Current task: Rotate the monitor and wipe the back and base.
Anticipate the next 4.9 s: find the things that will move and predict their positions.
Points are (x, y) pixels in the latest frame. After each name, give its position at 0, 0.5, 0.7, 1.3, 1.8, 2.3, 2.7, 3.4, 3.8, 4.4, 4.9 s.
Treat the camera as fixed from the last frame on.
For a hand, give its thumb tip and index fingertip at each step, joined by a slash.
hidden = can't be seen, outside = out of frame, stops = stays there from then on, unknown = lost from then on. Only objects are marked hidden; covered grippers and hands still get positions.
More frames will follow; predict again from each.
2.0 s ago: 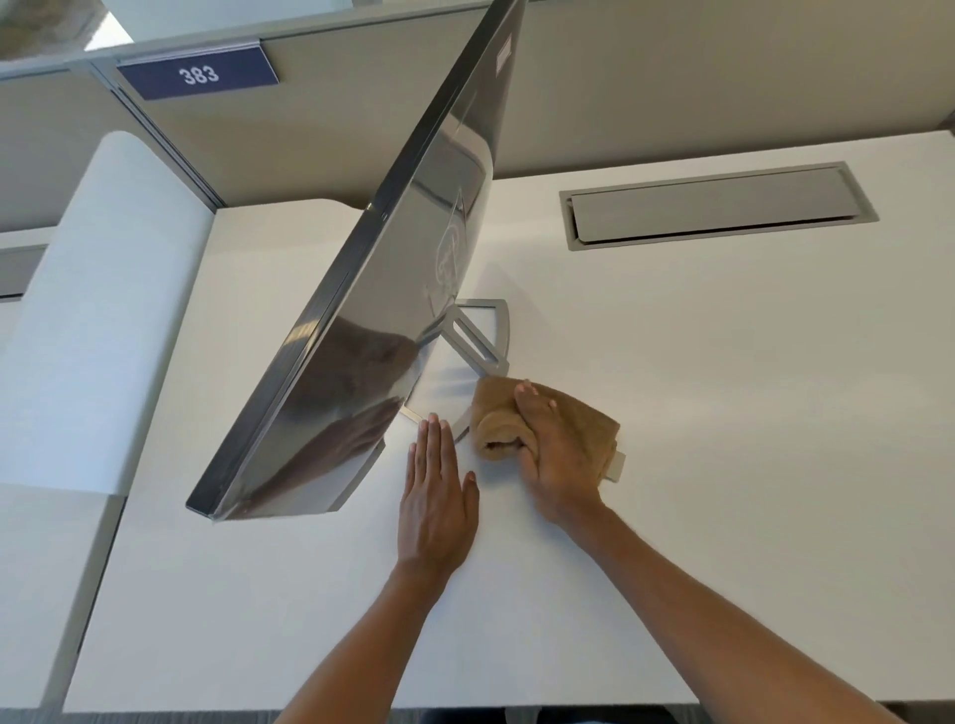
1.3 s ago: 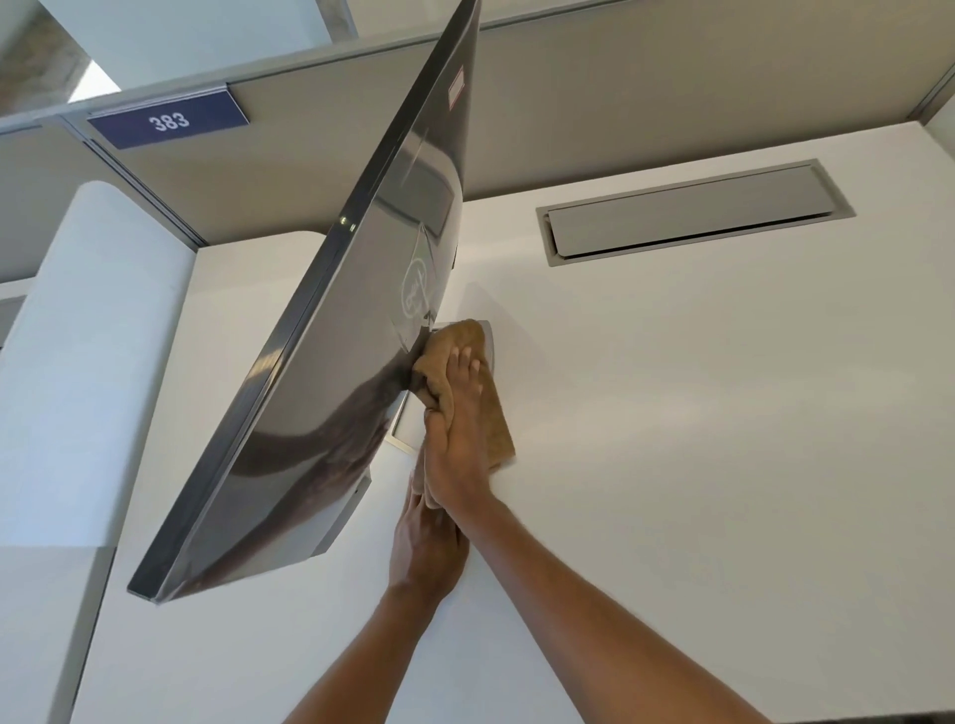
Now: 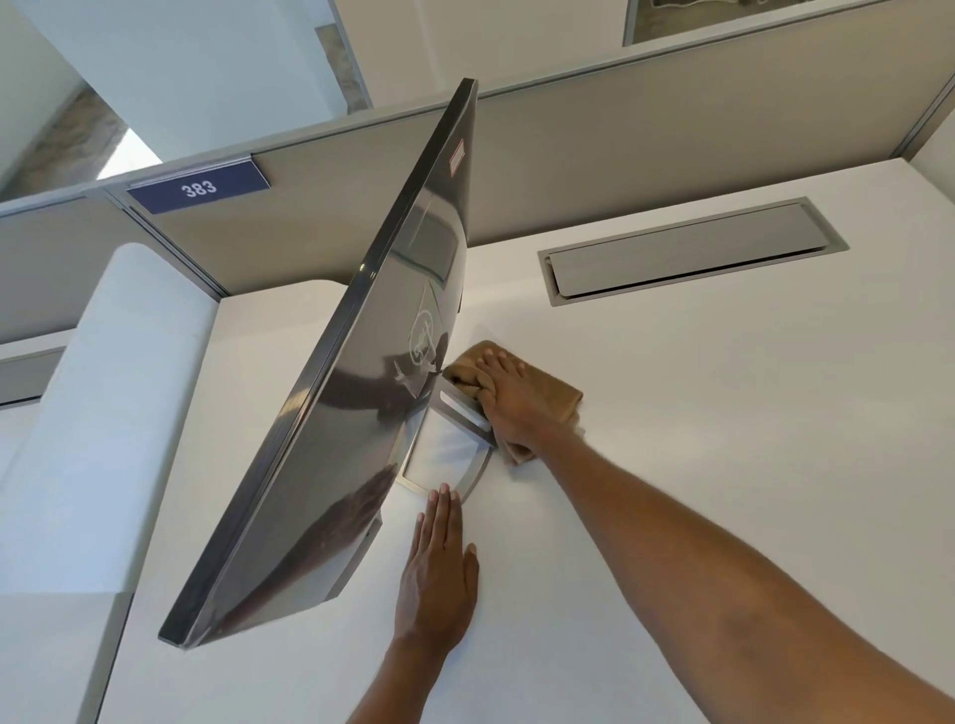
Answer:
black Dell monitor: (369, 385) (369, 385) (369, 385) (369, 385) (369, 385) (375, 376) (385, 359) (384, 363) (384, 364) (378, 358) (390, 348)
brown folded towel: (516, 397) (527, 426) (516, 423) (444, 382) (420, 299) (424, 380) (454, 222) (454, 181) (471, 242) (439, 352) (475, 228)
left hand: (466, 540)/(445, 490) (463, 538)/(445, 486) (462, 537)/(445, 486) (447, 524)/(441, 498) (303, 347)/(245, 153) (379, 410)/(375, 310) (373, 408)/(370, 306) (380, 393)/(368, 301) (379, 401)/(374, 299) (387, 397)/(372, 307) (388, 388)/(375, 309)
right hand: (483, 387)/(481, 358) (493, 405)/(496, 390) (509, 390)/(492, 399) (451, 377)/(442, 368) (401, 367)/(442, 280) (395, 419)/(415, 348) (440, 274)/(470, 194) (433, 226)/(460, 139) (463, 231)/(451, 229) (418, 354)/(439, 322) (471, 201)/(455, 209)

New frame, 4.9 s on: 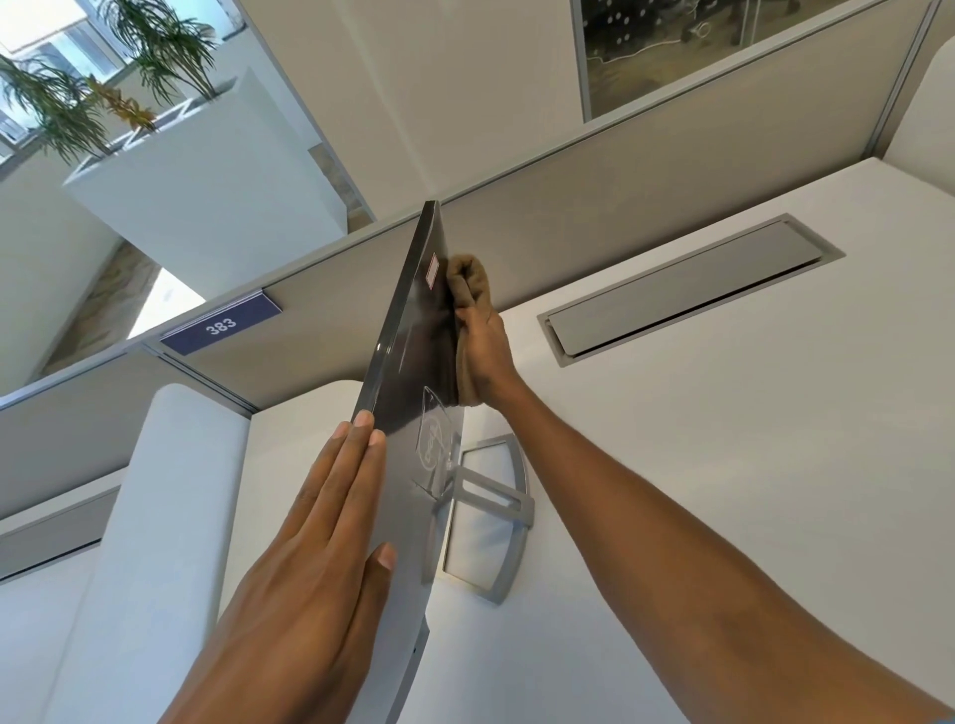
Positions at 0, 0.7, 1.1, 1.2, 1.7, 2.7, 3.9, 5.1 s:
black Dell monitor: (406, 455) (391, 473) (394, 503) (394, 504) (395, 511) (395, 518) (394, 510) (405, 450)
brown folded towel: (469, 321) (459, 473) (411, 640) (432, 587) (425, 631) (410, 712) (452, 410) (482, 382)
left hand: (398, 525)/(380, 441) (392, 545)/(366, 423) (403, 545)/(375, 422) (406, 544)/(379, 421) (402, 537)/(380, 432) (401, 527)/(382, 431) (400, 544)/(387, 426) (409, 504)/(390, 445)
right hand: (459, 300)/(447, 307) (441, 513)/(452, 466) (389, 677)/(412, 588) (405, 638)/(424, 554) (412, 696)/(415, 617) (428, 649)/(404, 651) (439, 439)/(451, 408) (481, 359)/(465, 368)

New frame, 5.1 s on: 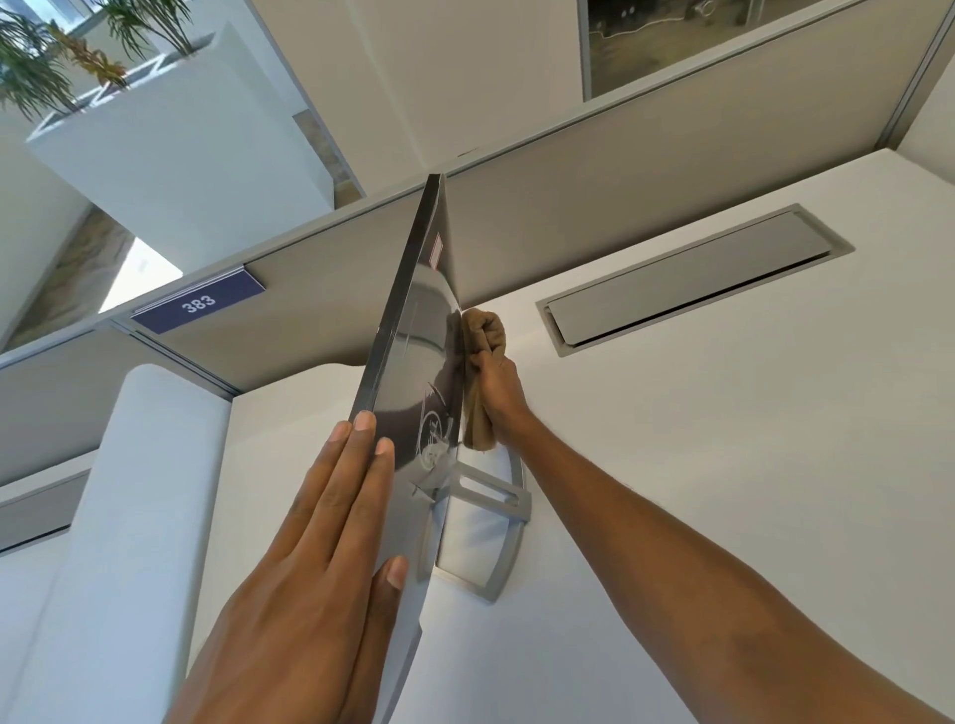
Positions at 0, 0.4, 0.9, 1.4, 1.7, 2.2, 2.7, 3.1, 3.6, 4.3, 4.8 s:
black Dell monitor: (406, 455) (406, 458) (405, 448) (407, 437) (406, 447) (411, 459) (410, 480) (411, 496) (409, 497) (404, 502) (397, 519)
brown folded towel: (480, 373) (491, 341) (546, 428) (503, 414) (537, 421) (539, 425) (589, 481) (572, 553) (526, 514) (500, 586) (536, 611)
left hand: (414, 523)/(390, 449) (404, 527)/(376, 452) (408, 537)/(387, 443) (408, 532)/(383, 437) (398, 541)/(381, 438) (403, 543)/(380, 440) (398, 560)/(378, 445) (401, 566)/(377, 445) (404, 565)/(378, 444) (404, 569)/(376, 443) (399, 570)/(371, 437)
right hand: (480, 349)/(463, 358) (493, 315)/(482, 314) (521, 467)/(497, 432) (473, 453)/(461, 452) (512, 457)/(491, 430) (514, 463)/(488, 432) (547, 505)/(537, 464) (520, 564)/(527, 512) (512, 546)/(507, 487) (451, 640)/(435, 574) (486, 640)/(469, 580)

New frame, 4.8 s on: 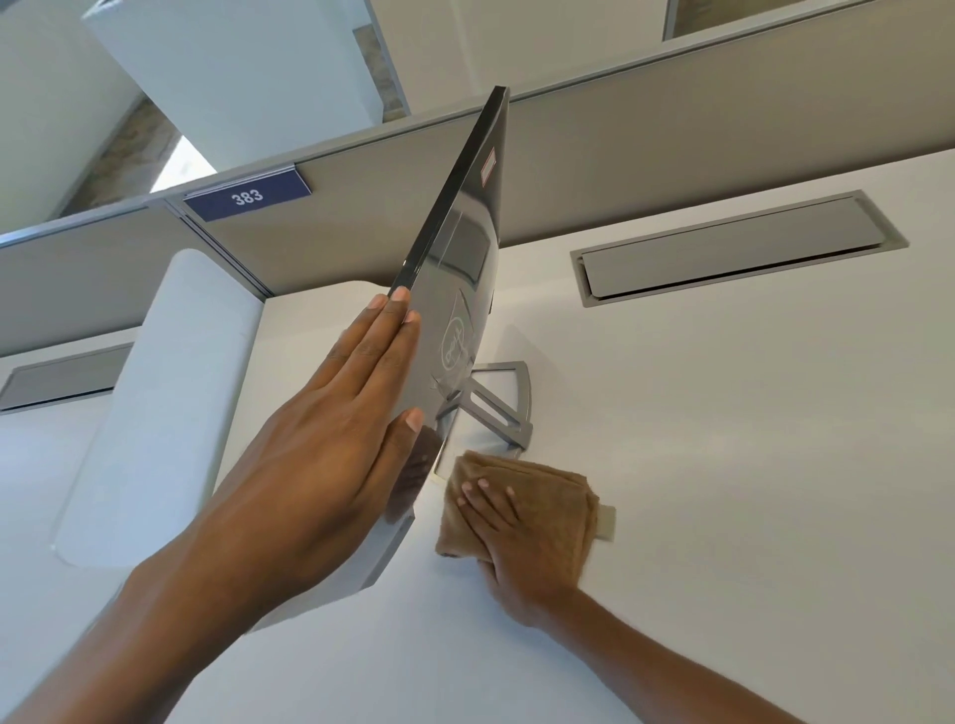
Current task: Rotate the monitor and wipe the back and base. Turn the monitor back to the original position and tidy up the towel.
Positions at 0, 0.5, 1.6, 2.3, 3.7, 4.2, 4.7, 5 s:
black Dell monitor: (421, 373) (417, 385) (417, 374) (420, 383) (377, 416) (368, 407) (365, 395) (362, 396)
brown folded towel: (519, 515) (390, 606) (430, 642) (673, 516) (643, 618) stops
left hand: (417, 413)/(408, 301) (415, 414)/(408, 302) (417, 417)/(406, 297) (423, 416)/(407, 298) (353, 356)/(389, 297) (329, 380)/(352, 297) (357, 454)/(420, 384) (359, 453)/(428, 368)
right hand: (469, 537)/(462, 487) (424, 521)/(397, 511) (469, 548)/(456, 545) (628, 554)/(609, 494) (563, 518)/(568, 467) (466, 270)/(495, 207) (393, 246)/(418, 184) (399, 244)/(420, 182)

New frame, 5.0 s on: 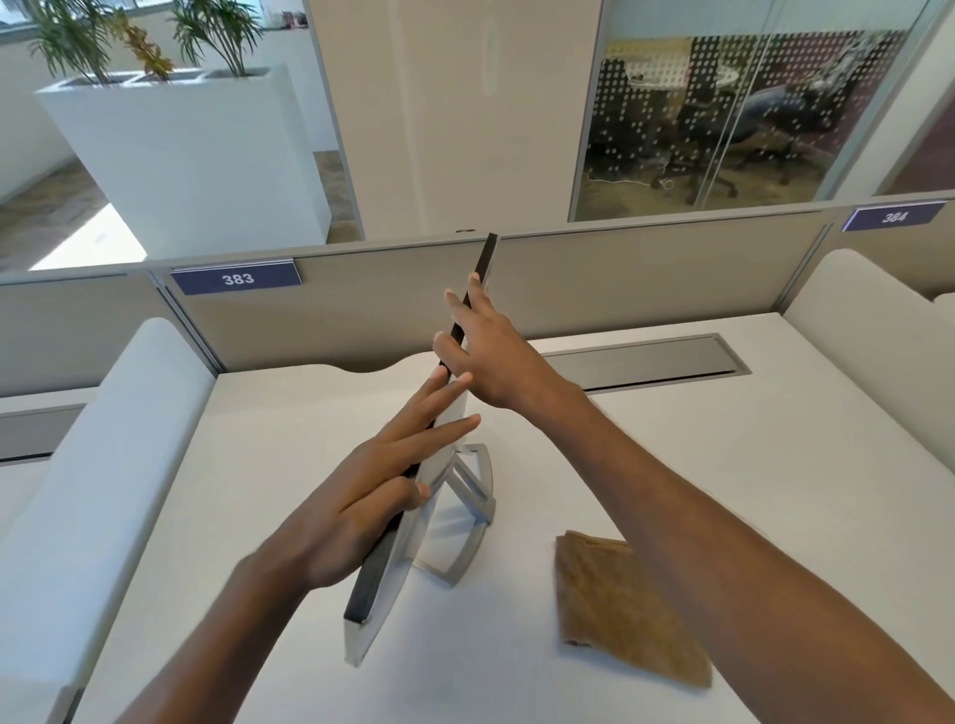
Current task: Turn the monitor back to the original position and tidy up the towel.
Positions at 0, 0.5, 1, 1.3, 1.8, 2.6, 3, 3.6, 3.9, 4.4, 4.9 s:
black Dell monitor: (425, 440) (457, 433) (477, 424) (482, 418) (486, 417) (486, 422) (485, 418) (495, 405) (502, 401) (507, 399) (510, 396)
left hand: (422, 485)/(485, 418) (478, 459)/(519, 391) (527, 436)/(540, 363) (550, 423)/(552, 352) (572, 401)/(565, 340) (430, 299)/(446, 242) (438, 302)/(465, 260) (433, 296)/(450, 261) (428, 297)/(444, 260) (416, 305)/(425, 264) (409, 311)/(412, 265)
right hand: (438, 332)/(449, 290) (455, 327)/(450, 288) (465, 322)/(451, 286) (472, 320)/(449, 289) (471, 319)/(445, 289) (481, 406)/(538, 344) (509, 423)/(539, 352) (540, 413)/(556, 333) (556, 417)/(561, 325) (569, 391)/(568, 313) (564, 373)/(564, 303)

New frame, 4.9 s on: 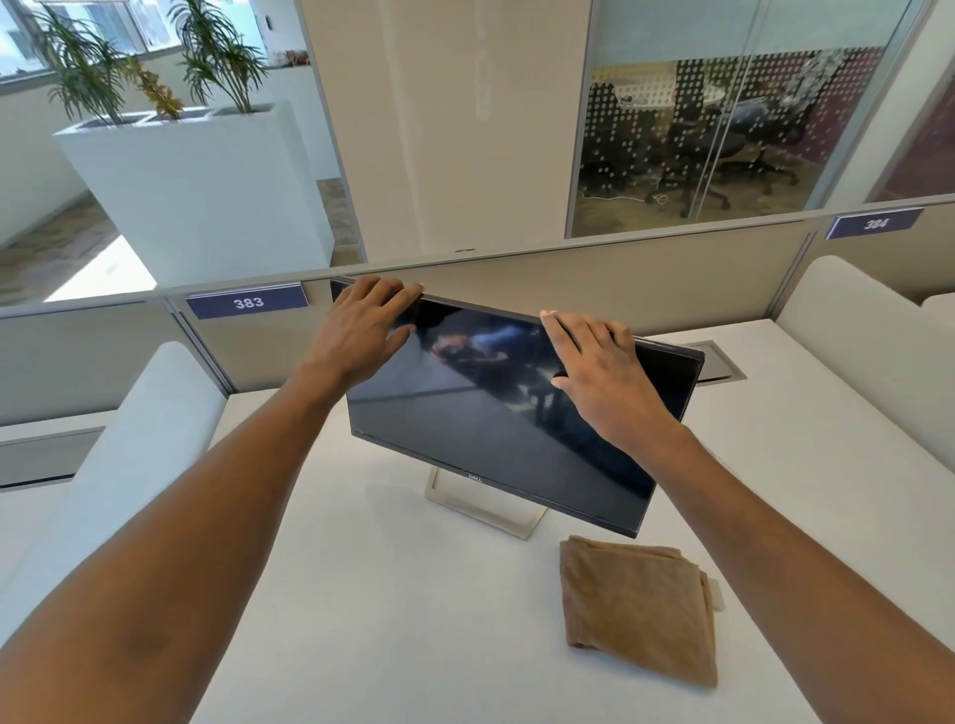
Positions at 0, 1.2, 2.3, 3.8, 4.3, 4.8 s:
left hand: (410, 327)/(412, 284) (401, 339)/(393, 291) (397, 363)/(373, 305) (398, 385)/(372, 330) (454, 452)/(435, 399) (553, 565)/(522, 517)
right hand: (558, 380)/(555, 314) (551, 359)/(546, 298) (549, 362)/(548, 292) (555, 362)/(553, 310) (552, 440)/(549, 403) (590, 541)/(583, 501)

